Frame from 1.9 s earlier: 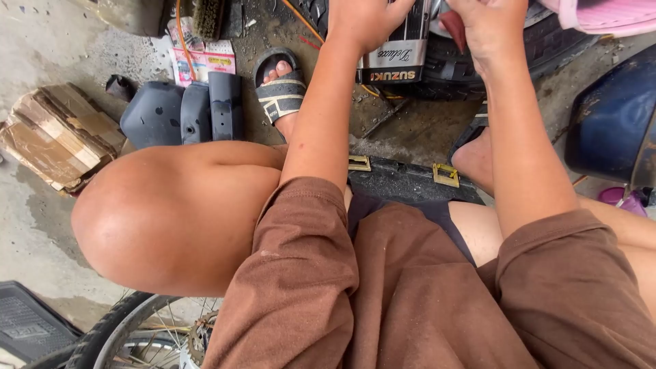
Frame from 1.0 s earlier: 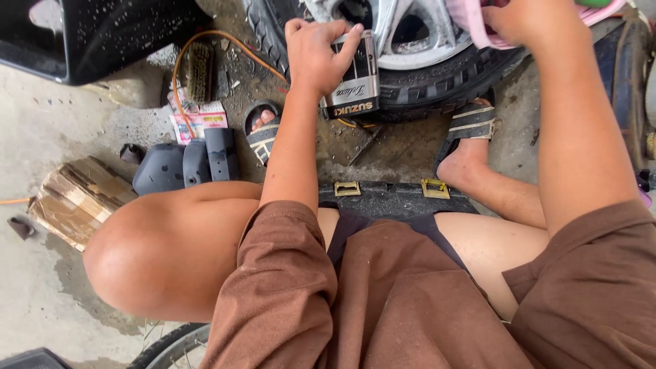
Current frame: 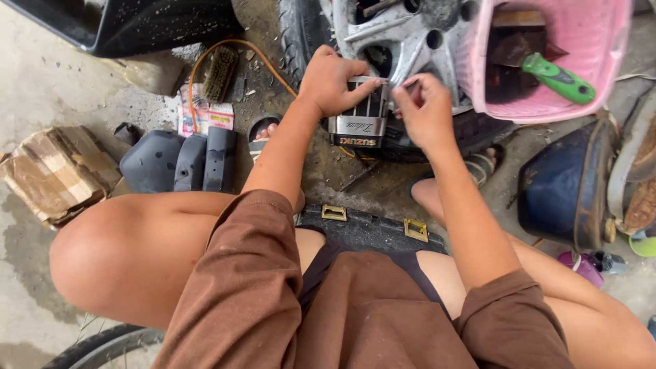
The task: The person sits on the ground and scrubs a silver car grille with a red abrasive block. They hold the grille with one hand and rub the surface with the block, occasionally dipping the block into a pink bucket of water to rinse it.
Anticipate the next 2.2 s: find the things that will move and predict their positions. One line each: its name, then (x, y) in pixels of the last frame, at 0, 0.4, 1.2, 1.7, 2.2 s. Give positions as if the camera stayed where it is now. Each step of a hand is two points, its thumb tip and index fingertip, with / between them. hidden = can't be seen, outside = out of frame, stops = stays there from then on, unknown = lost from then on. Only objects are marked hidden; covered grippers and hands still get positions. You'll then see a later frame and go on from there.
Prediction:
red abrasive block: (413, 93) (406, 98) (408, 102) stops
right hand: (396, 87)/(402, 88) (388, 99)/(393, 100) (392, 95)/(394, 103) (389, 102)/(393, 109) (387, 99)/(390, 104)

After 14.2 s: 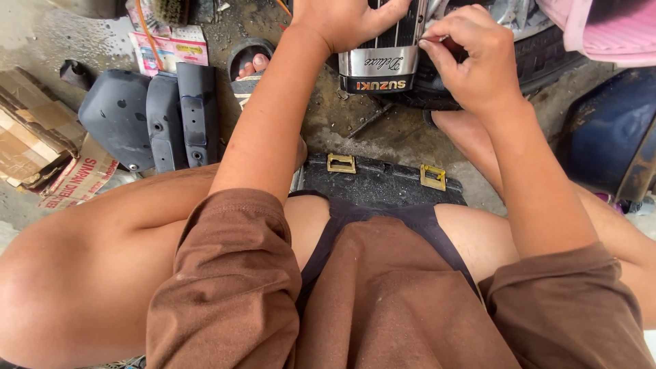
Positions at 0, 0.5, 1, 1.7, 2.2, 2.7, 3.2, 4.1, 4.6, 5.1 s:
silver Suzuki grille: hidden (390, 36) (385, 33) (437, 113) (408, 114) (418, 89) (426, 86) (409, 81) stops
red abrasive block: (452, 48) (475, 65) hidden hidden (450, 112) (451, 125) (446, 112) (439, 126) stops
right hand: (421, 34)/(427, 38) (449, 53)/(452, 58) unknown

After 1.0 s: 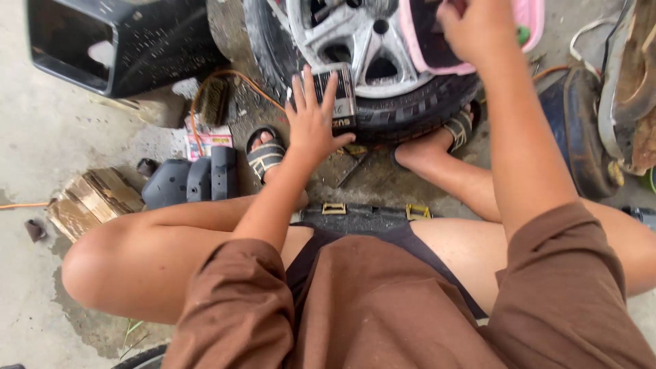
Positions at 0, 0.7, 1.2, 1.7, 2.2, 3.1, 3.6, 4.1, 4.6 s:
silver Suzuki grille: (333, 99) (360, 123) (357, 142) (354, 120) (355, 115) (354, 123) stops
left hand: (355, 135)/(330, 73) (350, 157)/(352, 122) (341, 136)/(307, 103) (352, 111)/(340, 120) (361, 117)/(358, 133) (357, 131)/(359, 132) stops

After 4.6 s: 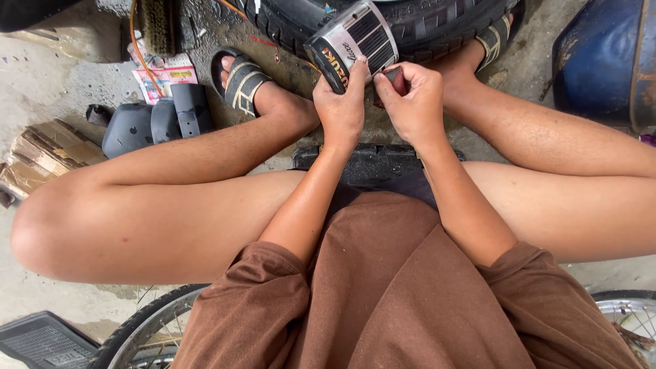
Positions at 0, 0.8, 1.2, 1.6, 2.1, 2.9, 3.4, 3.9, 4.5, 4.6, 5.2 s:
red abrasive block: (396, 80) (396, 83) (396, 87) (399, 77) (397, 83) (395, 77) (404, 87) (395, 85) (386, 104) (386, 105) (387, 99)
right hand: (379, 73)/(401, 96) (379, 75)/(381, 86) (380, 78)/(379, 80) (382, 72)/(382, 81) (380, 75)/(380, 84) (375, 77)/(389, 92) (385, 94)/(397, 103) (383, 80)/(386, 78) (380, 86)/(383, 83) (381, 86)/(379, 82) (382, 79)/(381, 75)

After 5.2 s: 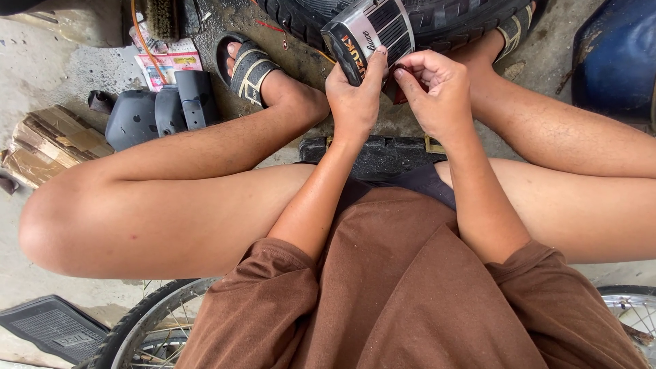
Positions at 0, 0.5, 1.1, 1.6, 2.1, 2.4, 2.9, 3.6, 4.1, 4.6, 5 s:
red abrasive block: (402, 92) (398, 95) (441, 87) (419, 70) (429, 48) (445, 49) (410, 50) (411, 68) (410, 69) (409, 70) (412, 65)
right hand: (397, 71)/(396, 67) (393, 76)/(397, 70) (482, 66)/(430, 66) (406, 87)/(420, 65) (419, 64)/(432, 52) (420, 60)/(440, 71) (400, 67)/(400, 66) (401, 76)/(395, 68) (398, 78)/(392, 74) (401, 79)/(389, 71) (403, 76)/(391, 68)

